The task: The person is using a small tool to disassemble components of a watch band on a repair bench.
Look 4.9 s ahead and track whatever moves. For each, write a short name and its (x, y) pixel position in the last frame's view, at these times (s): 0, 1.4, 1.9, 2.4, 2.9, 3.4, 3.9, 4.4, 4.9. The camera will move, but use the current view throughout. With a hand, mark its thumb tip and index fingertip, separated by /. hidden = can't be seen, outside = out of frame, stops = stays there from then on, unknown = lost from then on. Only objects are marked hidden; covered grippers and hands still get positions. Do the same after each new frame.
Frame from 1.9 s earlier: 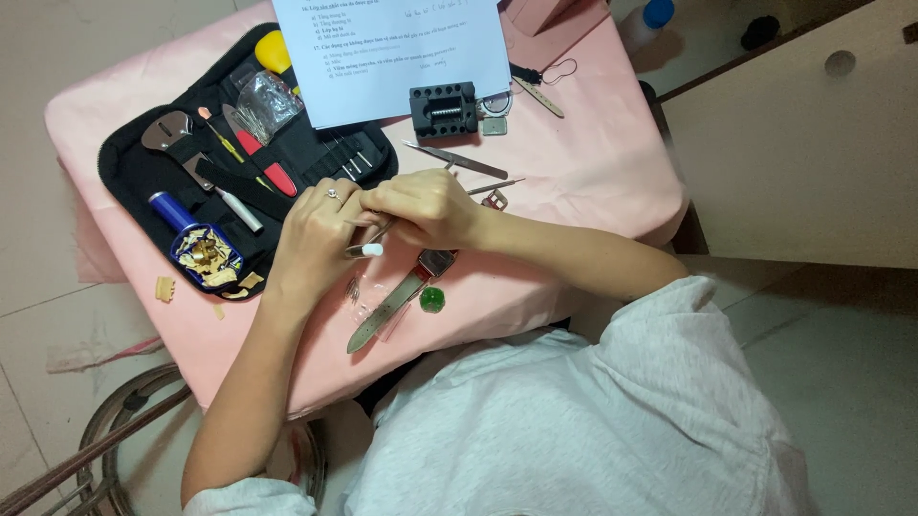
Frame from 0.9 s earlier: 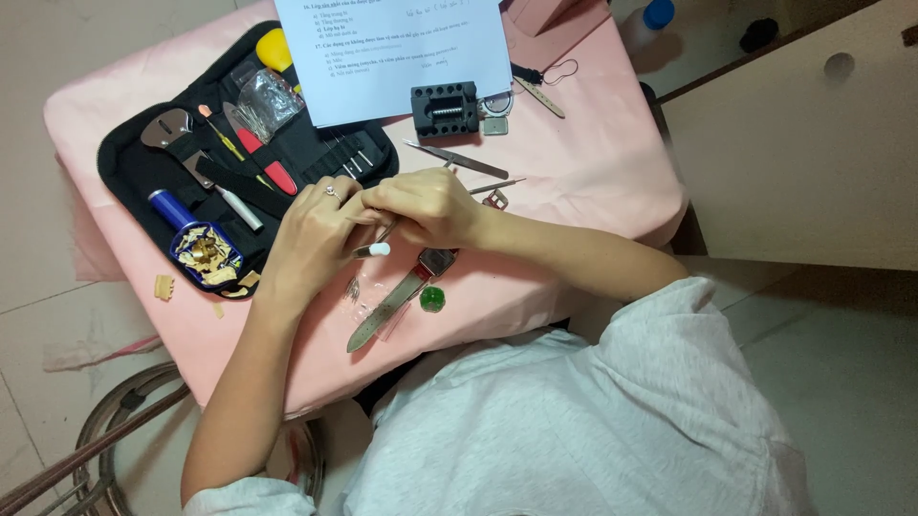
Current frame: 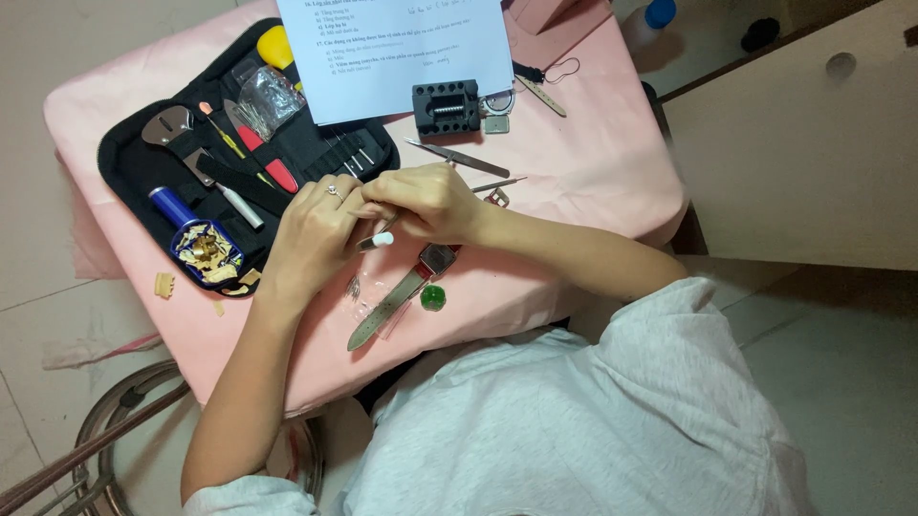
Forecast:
small watchmaker's hammer with white tip: (390, 224) (387, 220) (405, 158) (410, 168) (424, 188) (359, 185) (375, 207) (372, 229) (365, 247)
thin metal pin punch: hidden (370, 202) (367, 201) (369, 201) (377, 198) (385, 196) (394, 193) hidden hidden
left hand: (380, 206)/(361, 209) (369, 209)/(367, 213) (376, 207)/(381, 202) (373, 206)/(380, 203) (384, 214)/(386, 210) (374, 205)/(376, 194) (371, 216)/(383, 195) (380, 214)/(387, 198) (378, 220)/(380, 216)
right hand: (370, 208)/(361, 201) (361, 210)/(353, 200) (386, 165)/(382, 165) (437, 160)/(444, 180) (455, 183)/(459, 195) (365, 193)/(355, 168) (377, 198)/(366, 182) (377, 212)/(365, 197) (364, 221)/(355, 207)

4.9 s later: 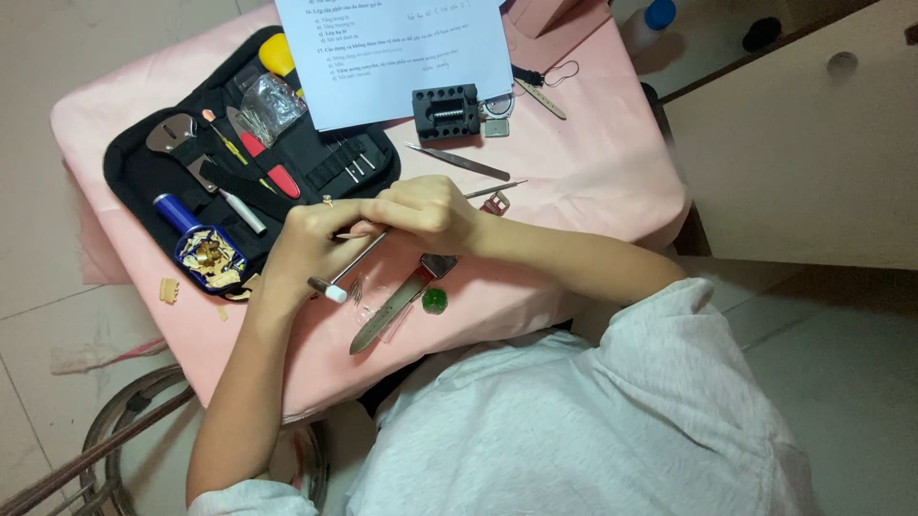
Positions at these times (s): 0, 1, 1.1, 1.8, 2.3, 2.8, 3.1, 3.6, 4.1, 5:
small watchmaker's hammer with white tip: (366, 251) (408, 202) (405, 195) (409, 185) (420, 191) (413, 143) (368, 146) (369, 191) stops
left hand: (379, 224)/(381, 220) (374, 229)/(366, 242) (376, 221)/(372, 231) (383, 217)/(394, 216) (378, 219)/(382, 227) (380, 217)/(388, 213) (379, 217)/(394, 208) (381, 216)/(387, 209) stops
right hand: (364, 226)/(356, 212) (422, 189)/(434, 191) (429, 182)/(437, 192) (431, 180)/(446, 191) (441, 196)/(447, 193) (432, 145)/(431, 155) (378, 147)/(382, 153) (377, 185)/(384, 186) (376, 180)/(386, 182) (378, 179)/(387, 179)

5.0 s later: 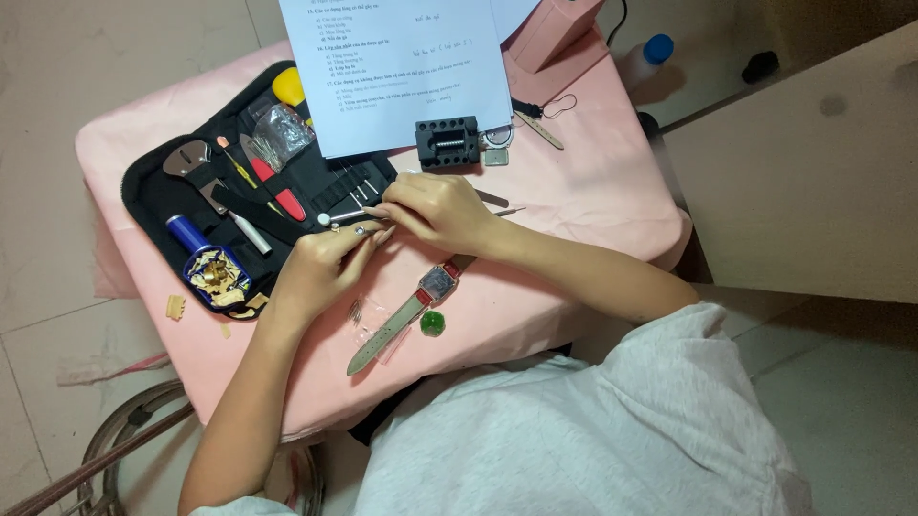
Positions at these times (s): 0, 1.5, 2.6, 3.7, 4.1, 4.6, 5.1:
small watchmaker's hammer with white tip: (367, 212) (387, 259) (384, 263) (390, 259) (390, 259) (391, 259) (412, 204)
thin metal pin punch: (360, 232) (392, 238) (387, 239) stops
left hand: (379, 239)/(386, 233) (392, 249)/(376, 243) (384, 247)/(384, 247) (389, 256)/(386, 245) (389, 265)/(385, 248) (385, 287)/(382, 250) (385, 240)/(389, 241)
right hand: (379, 207)/(388, 207) (381, 247)/(375, 235) (377, 240)/(380, 241) (372, 241)/(363, 217) (373, 240)/(361, 218) (372, 242)/(361, 219) (411, 209)/(407, 204)

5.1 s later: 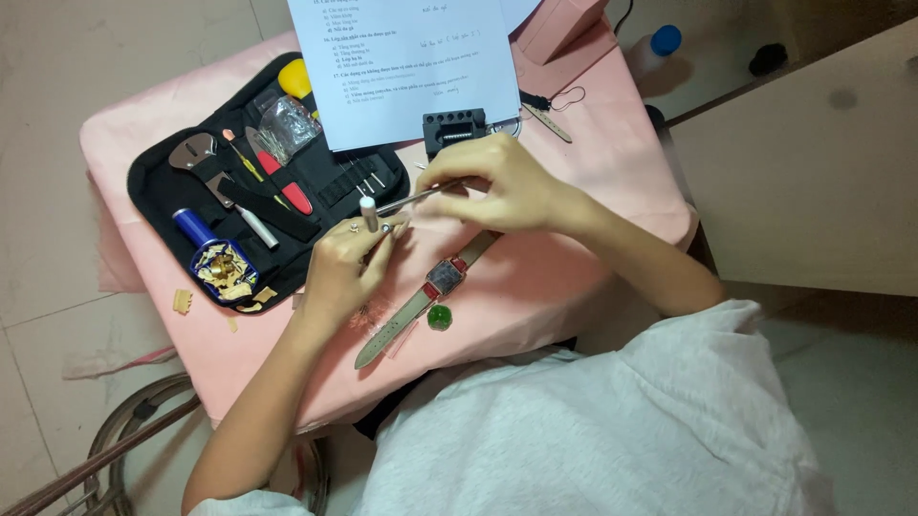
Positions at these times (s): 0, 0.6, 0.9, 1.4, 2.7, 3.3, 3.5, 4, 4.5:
small watchmaker's hammer with white tip: (420, 196) (429, 210) stops
right hand: (419, 202)/(415, 197) (441, 195)/(443, 199) (435, 195)/(435, 204) (436, 190)/(436, 199) (438, 196)/(438, 202) stops

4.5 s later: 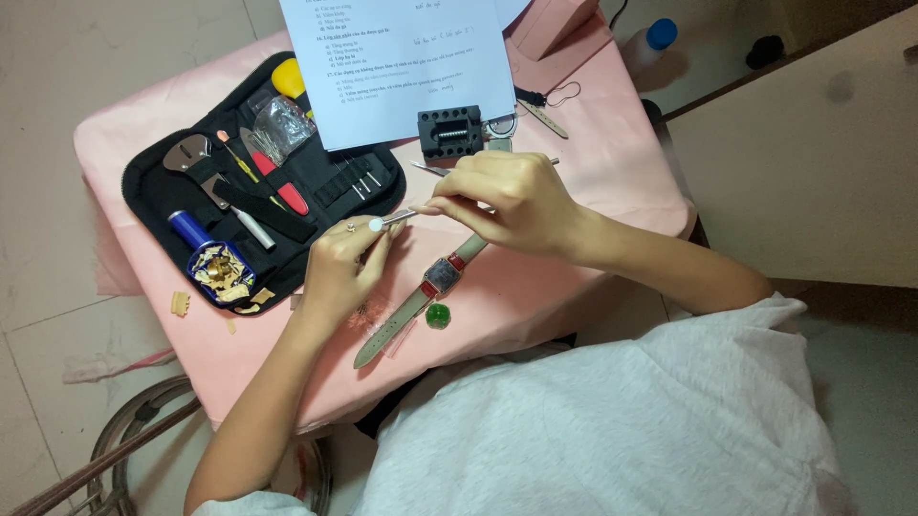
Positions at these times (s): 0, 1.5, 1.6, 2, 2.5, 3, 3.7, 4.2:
small watchmaker's hammer with white tip: (422, 209) (419, 210) (420, 210) (420, 209) (405, 221) (375, 240) (414, 178) (417, 184)
thin metal pin punch: hidden hidden hidden hidden (382, 227) (390, 219) (402, 205) (414, 181)
left hand: (393, 229)/(395, 231) (392, 230)/(396, 232) (393, 230)/(397, 232) (393, 228)/(398, 232) (391, 233)/(393, 229) (390, 244)/(398, 241) (390, 247)/(388, 213) (393, 251)/(391, 229)
right hand: (430, 198)/(434, 201) (427, 199)/(430, 202) (427, 200)/(429, 201) (427, 201)/(427, 201) (390, 233)/(386, 208) (380, 237)/(373, 227) (399, 183)/(403, 177) (407, 180)/(398, 167)

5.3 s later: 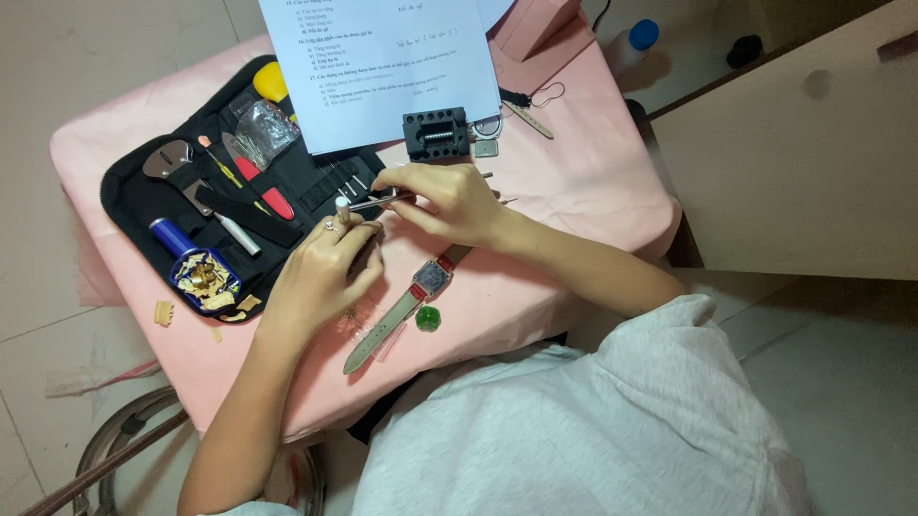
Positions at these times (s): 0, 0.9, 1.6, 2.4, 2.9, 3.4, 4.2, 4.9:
left hand: (378, 251)/(376, 232) (374, 247)/(375, 233) (373, 231)/(371, 230) (378, 240)/(372, 235) stops

